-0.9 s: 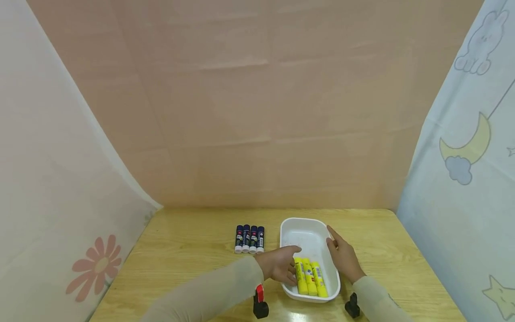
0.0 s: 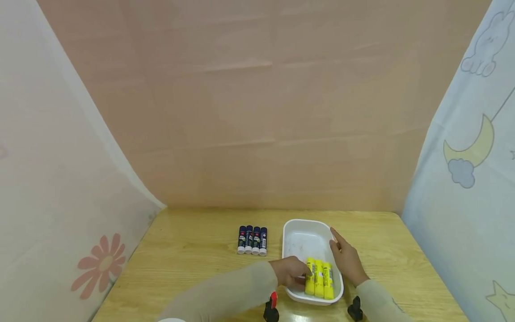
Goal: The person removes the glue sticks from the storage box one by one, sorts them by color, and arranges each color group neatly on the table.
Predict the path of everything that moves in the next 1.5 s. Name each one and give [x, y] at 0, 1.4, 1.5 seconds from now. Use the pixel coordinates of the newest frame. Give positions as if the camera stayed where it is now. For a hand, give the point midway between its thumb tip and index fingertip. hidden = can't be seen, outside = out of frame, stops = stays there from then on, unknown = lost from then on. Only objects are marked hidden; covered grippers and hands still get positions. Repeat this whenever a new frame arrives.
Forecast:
yellow glue stick: [311, 276] [310, 257] [306, 253]
left hand: [316, 278] [314, 259] [310, 255]

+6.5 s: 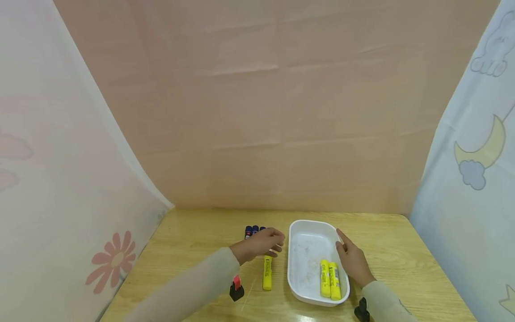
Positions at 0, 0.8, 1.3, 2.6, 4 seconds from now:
left hand: [288, 242] [320, 257] [319, 263] [331, 275] [332, 278]

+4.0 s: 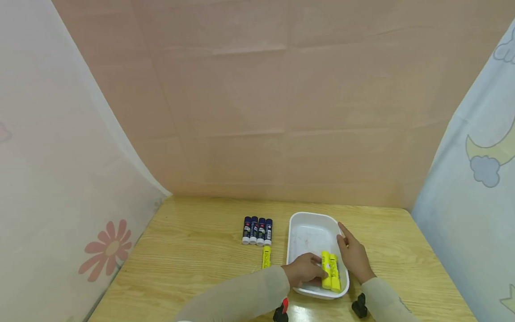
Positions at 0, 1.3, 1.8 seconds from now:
yellow glue stick: [326, 270] [327, 258] [309, 235]
left hand: [331, 273] [331, 259] [312, 236]

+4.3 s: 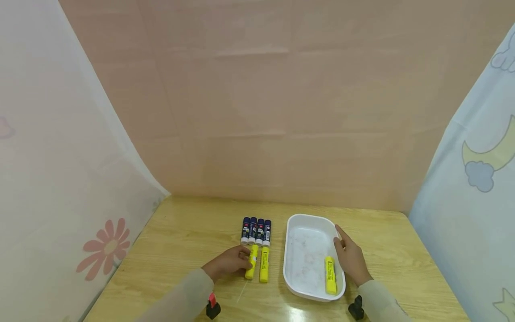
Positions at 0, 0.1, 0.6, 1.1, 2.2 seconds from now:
left hand: [255, 264] [255, 265] [257, 265] [255, 264] [288, 240]

